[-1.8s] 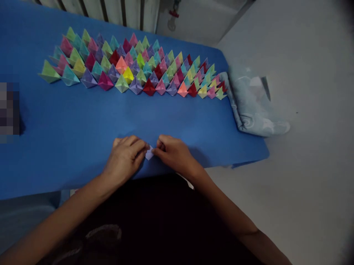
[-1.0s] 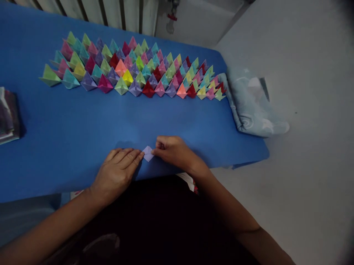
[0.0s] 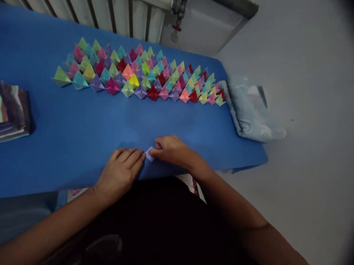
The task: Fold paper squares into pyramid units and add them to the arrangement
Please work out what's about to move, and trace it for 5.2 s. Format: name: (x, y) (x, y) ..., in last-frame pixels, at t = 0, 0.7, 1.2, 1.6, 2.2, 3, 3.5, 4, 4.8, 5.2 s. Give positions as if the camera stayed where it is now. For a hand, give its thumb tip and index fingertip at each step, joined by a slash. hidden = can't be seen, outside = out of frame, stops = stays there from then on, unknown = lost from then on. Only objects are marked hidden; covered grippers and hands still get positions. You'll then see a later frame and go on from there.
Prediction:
purple origami paper unit: (150, 154) (149, 153) (153, 155) (150, 156) (158, 146) (154, 153) stops
left hand: (135, 163)/(147, 156) (137, 162)/(147, 157) (150, 149)/(148, 153) (146, 151)/(149, 151) (160, 151)/(151, 141) (151, 159)/(154, 155) (152, 155)/(152, 154) (152, 147)/(149, 153) (151, 153)/(156, 153) (147, 158)/(158, 153)
right hand: (150, 149)/(158, 152) (146, 151)/(155, 153) (164, 146)/(169, 150) (166, 147)/(169, 151) (160, 147)/(161, 150) (157, 158)/(154, 154) (159, 153)/(156, 154) (155, 149)/(158, 153) (157, 147)/(161, 153) (160, 151)/(160, 153)

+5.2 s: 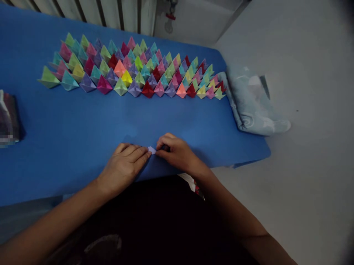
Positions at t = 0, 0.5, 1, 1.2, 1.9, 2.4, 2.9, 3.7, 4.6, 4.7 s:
purple origami paper unit: (152, 150) (149, 150) (147, 151) (147, 151) (148, 151) (150, 151) (150, 150) (155, 129) (151, 109) (151, 109)
left hand: (144, 158)/(155, 153) (142, 160)/(155, 154) (135, 163)/(147, 156) (133, 161)/(146, 156) (133, 161)/(147, 156) (133, 161)/(147, 156) (136, 161)/(146, 155) (153, 127)/(152, 129) (147, 106)/(149, 110) (147, 106)/(148, 109)
right hand: (158, 150)/(158, 152) (154, 148)/(153, 150) (150, 151)/(151, 150) (150, 151)/(152, 150) (156, 151)/(156, 151) (157, 152)/(159, 150) (154, 153)/(154, 148) (161, 131)/(157, 133) (154, 108)/(152, 111) (155, 109)/(154, 111)

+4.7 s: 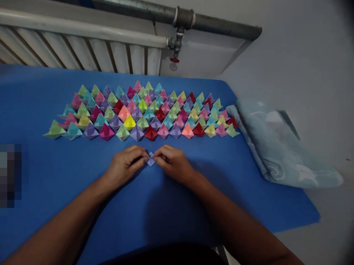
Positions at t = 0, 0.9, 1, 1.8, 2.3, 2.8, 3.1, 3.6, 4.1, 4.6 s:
purple origami paper unit: (151, 159) (149, 157) (148, 157) (148, 167) (149, 169) (149, 168) (146, 161) (149, 159) (150, 167) (149, 164)
left hand: (146, 157)/(148, 160) (147, 158)/(145, 152) (146, 156)/(145, 150) (146, 160)/(150, 156) (146, 162)/(145, 166) (147, 162)/(147, 160) (142, 157)/(140, 157) (148, 162)/(145, 152) (147, 164)/(150, 158) (147, 160)/(149, 158)
right hand: (156, 157)/(155, 161) (158, 158)/(157, 161) (158, 159)/(158, 162) (151, 162)/(151, 165) (151, 162)/(149, 166) (150, 162)/(149, 166) (155, 155)/(157, 156) (153, 160)/(152, 156) (156, 159)/(150, 159) (152, 162)/(150, 155)

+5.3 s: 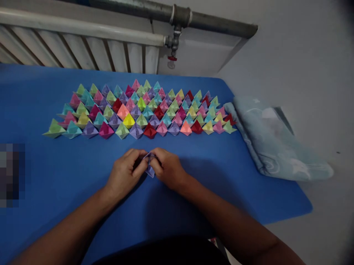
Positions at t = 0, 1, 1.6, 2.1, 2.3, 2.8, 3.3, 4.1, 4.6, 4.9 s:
left hand: (146, 157)/(149, 157) (144, 162)/(145, 160) (145, 162)/(145, 161) (145, 160)/(144, 162) (145, 162)/(144, 162) (146, 162)/(143, 162) (144, 160)/(143, 162) (142, 162)/(141, 161) (143, 171)/(141, 162) (138, 161)/(137, 157)
right hand: (151, 158)/(147, 159) (153, 162)/(153, 160) (152, 163)/(151, 159) (153, 163)/(151, 162) (153, 162)/(152, 162) (155, 162)/(153, 162) (154, 162)/(152, 161) (153, 162)/(151, 159) (162, 161)/(146, 149) (164, 162)/(149, 153)

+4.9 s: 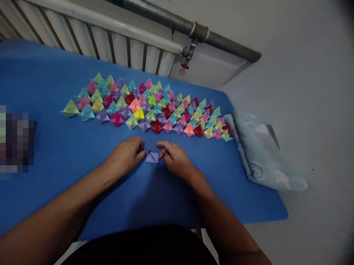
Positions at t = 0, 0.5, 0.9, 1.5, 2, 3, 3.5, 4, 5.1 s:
purple origami paper unit: (152, 157) (153, 156) (153, 157) (153, 157) (152, 157) (152, 158) (152, 157) (163, 139) (179, 88)
left hand: (143, 151)/(142, 148) (149, 156)/(145, 156) (148, 155)/(146, 156) (148, 155)/(146, 156) (149, 155)/(145, 156) (144, 152)/(142, 154) (146, 151)/(141, 155) (149, 150)/(147, 156) (151, 153)/(150, 157)
right hand: (167, 155)/(155, 146) (157, 154)/(155, 148) (156, 155)/(153, 146) (154, 155)/(153, 145) (155, 155)/(153, 145) (158, 166)/(156, 165) (158, 164)/(158, 168) (169, 147)/(169, 150) (183, 89)/(180, 91)

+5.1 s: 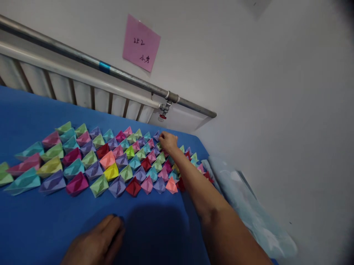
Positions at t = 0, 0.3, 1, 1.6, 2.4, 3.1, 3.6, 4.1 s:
right hand: (161, 137)/(159, 138) (160, 138)/(158, 139) (158, 139)/(156, 140) (171, 145)/(167, 146) (157, 140)/(156, 139) (157, 140)/(155, 141) (169, 161)/(165, 159) (140, 253)/(127, 256)

